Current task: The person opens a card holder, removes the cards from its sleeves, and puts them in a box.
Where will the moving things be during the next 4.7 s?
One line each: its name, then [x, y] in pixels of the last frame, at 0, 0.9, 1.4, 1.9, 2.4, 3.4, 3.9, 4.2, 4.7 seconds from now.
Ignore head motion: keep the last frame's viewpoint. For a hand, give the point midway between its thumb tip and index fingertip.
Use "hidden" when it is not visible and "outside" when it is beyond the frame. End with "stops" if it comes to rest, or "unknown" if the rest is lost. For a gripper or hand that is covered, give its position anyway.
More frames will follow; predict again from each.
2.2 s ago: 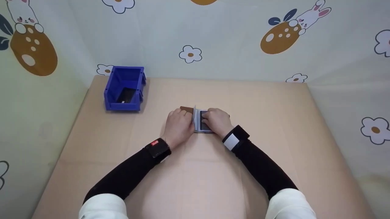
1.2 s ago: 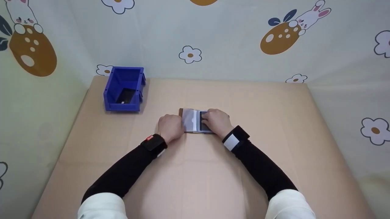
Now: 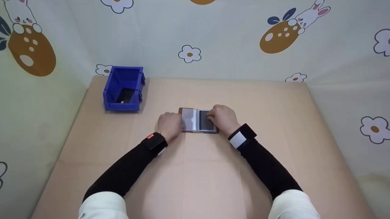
black card: [206, 120] [206, 120] [206, 120] [206, 120] [206, 120] [206, 120] [206, 120] [205, 120] [198, 118]
left hand: [177, 127] [177, 127] [178, 127] [180, 124] [189, 122] [194, 123] [194, 123] [193, 123] [185, 120]

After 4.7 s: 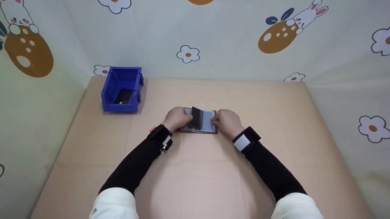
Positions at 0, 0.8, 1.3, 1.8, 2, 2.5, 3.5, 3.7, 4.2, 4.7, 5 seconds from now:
black card: [197, 119] [189, 100] [158, 87] [128, 83] [124, 85] [123, 85] [124, 94] stops
left hand: [184, 120] [174, 106] [143, 94] [117, 90] [113, 91] [111, 90] [111, 95] [112, 95] [136, 96] [172, 111] [177, 119]

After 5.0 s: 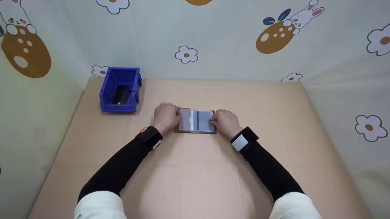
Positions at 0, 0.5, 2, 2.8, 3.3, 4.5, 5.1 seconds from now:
left hand: [175, 119] [177, 123] [177, 124] [178, 123] [178, 124] [189, 129] [189, 128]
right hand: [209, 123] [208, 123] [208, 121] [199, 124] [195, 123] stops

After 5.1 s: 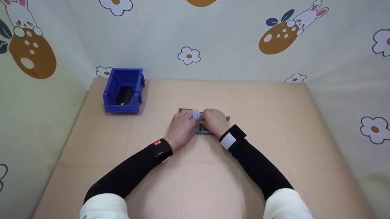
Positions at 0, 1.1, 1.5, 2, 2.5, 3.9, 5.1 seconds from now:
left hand: [191, 129] [188, 127] [182, 128] [177, 130] [178, 128] [182, 124] [193, 126]
right hand: [198, 124] [204, 118] [206, 119] [209, 120] [210, 119] [211, 123] [211, 123]

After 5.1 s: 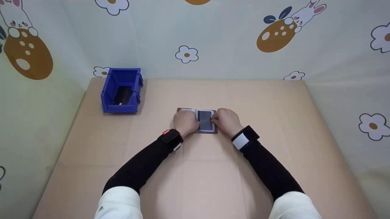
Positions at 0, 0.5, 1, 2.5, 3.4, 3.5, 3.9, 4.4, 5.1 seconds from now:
black card: [205, 120] [205, 120] [204, 120] [196, 118] [190, 110] [188, 108] [173, 95] [139, 83] [120, 87]
left hand: [192, 125] [194, 125] [194, 125] [184, 123] [177, 115] [175, 114] [160, 103] [128, 92] [109, 94]

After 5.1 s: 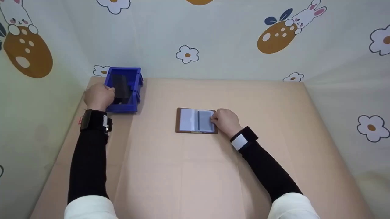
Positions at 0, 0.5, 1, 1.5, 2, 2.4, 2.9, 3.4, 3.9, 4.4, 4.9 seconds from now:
black card: [121, 86] [124, 95] stops
left hand: [109, 93] [106, 95] [117, 95] [164, 108] [179, 121] stops

